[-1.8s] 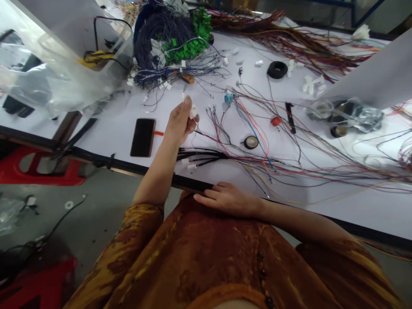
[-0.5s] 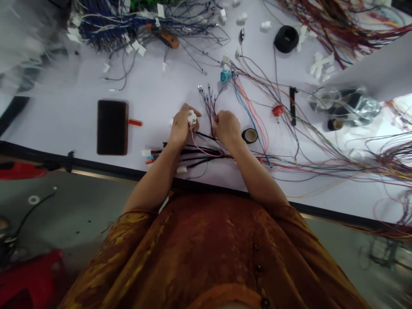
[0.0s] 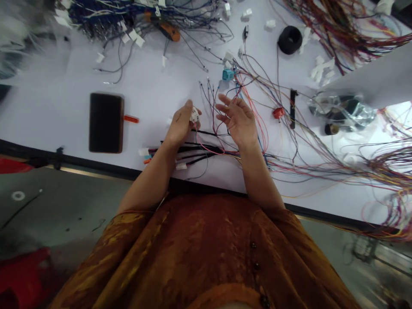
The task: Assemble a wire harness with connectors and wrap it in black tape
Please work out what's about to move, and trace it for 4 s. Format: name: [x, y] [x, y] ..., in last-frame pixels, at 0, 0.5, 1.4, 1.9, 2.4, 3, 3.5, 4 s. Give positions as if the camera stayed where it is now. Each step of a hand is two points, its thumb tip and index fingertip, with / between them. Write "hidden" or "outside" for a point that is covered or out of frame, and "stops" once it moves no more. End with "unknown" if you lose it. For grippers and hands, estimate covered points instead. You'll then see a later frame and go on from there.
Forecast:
white multi-pin connector: [194, 115] [188, 113] [185, 110] [188, 111] [191, 111] [191, 114] [181, 107] [185, 107]
left hand: [186, 94]/[198, 108] [177, 90]/[193, 107] [170, 90]/[189, 107] [177, 91]/[192, 108] [182, 100]/[195, 110] [176, 96]/[193, 113] [171, 95]/[187, 104] [178, 88]/[189, 108]
right hand: [229, 102]/[227, 106] [212, 98]/[214, 103] [199, 120]/[203, 126] [198, 119]/[200, 129] [198, 115]/[199, 128] [206, 119]/[205, 128] [236, 158]/[231, 156] [231, 155]/[230, 156]

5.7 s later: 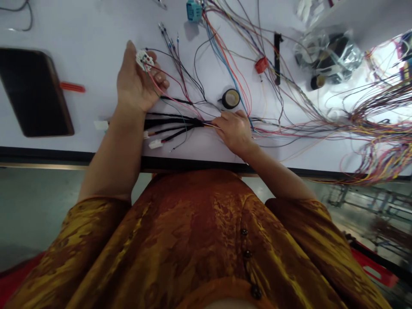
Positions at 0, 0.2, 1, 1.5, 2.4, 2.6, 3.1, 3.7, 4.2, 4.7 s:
white multi-pin connector: hidden hidden [146, 61] [146, 63] [144, 62] [148, 62] [150, 61] [152, 63] [153, 64] [156, 62]
multicolored wire harness with black sleeves: [222, 125] [223, 125] [224, 123] [223, 120] [224, 113] [225, 112] [223, 111] [225, 112] [223, 112] [222, 115]
right hand: [215, 125]/[214, 127] [209, 121]/[211, 123] [256, 130]/[257, 129] [249, 64]/[243, 79] [164, 57]/[171, 67] [163, 59]/[171, 70] [166, 62]/[175, 75] [160, 55]/[173, 77] [165, 62]/[176, 79] [165, 63]/[174, 81]

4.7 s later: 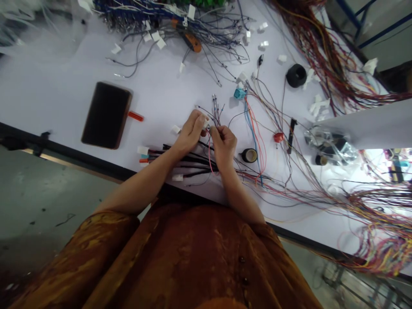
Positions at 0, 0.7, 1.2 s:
left hand: [203, 114]/[208, 122] [199, 105]/[207, 121] [194, 97]/[205, 117]
right hand: [212, 125]/[213, 136] [233, 117]/[227, 123] [211, 130]/[214, 139]

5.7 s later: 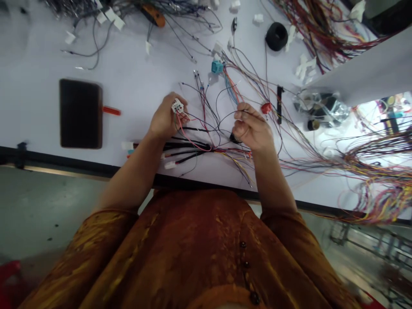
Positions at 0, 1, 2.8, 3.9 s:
white multi-pin connector: [178, 106] [181, 103] [169, 102] [182, 99]
multicolored wire harness with black sleeves: [230, 152] [240, 150] [230, 152] [236, 149]
left hand: [180, 89]/[184, 104] [174, 84]/[185, 100] [182, 100]/[175, 105] [255, 129]/[256, 131]
right hand: [240, 112]/[234, 110] [194, 110]/[197, 117] [246, 109]/[245, 101] [256, 146]/[253, 146]

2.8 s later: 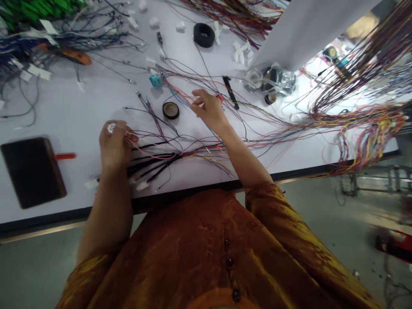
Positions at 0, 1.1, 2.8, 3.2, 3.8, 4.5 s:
white multi-pin connector: [112, 129] [123, 120] stops
left hand: [126, 122]/[123, 128] [210, 123]/[209, 124] [218, 129]/[218, 126] unknown
right hand: [195, 108]/[192, 100] [220, 137]/[218, 138] [217, 134]/[223, 140] [218, 136]/[218, 143] [219, 132]/[225, 139] [220, 126]/[221, 123]

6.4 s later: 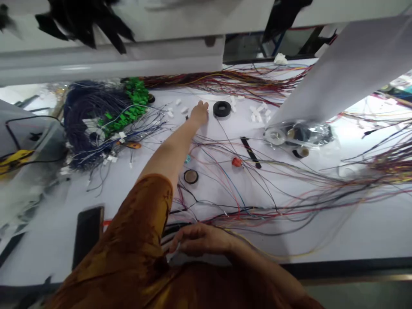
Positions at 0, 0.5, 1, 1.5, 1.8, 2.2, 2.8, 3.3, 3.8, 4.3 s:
small narrow white connector: hidden [115, 234] outside outside outside outside outside [122, 304] [127, 298] [127, 298]
multicolored wire harness with black sleeves: [222, 218] [217, 225] [211, 230] [211, 234] [208, 239] [205, 245] [216, 228] [219, 218] [222, 219] [226, 219]
left hand: [209, 114]/[210, 111] [121, 224]/[120, 216] [119, 308]/[123, 289] [123, 304]/[124, 287] [124, 302]/[126, 286] [128, 305]/[132, 287] [139, 282]/[133, 283] [144, 268]/[127, 272] [232, 220]/[233, 217] [237, 218]/[236, 213]
right hand: [178, 255]/[179, 257] [156, 265]/[155, 269] [148, 287]/[154, 289] [151, 284]/[157, 290] [150, 285]/[156, 294] [148, 291]/[154, 300] [174, 267]/[178, 270] [243, 211]/[240, 208] [239, 218]/[237, 219] [242, 219]/[242, 220]

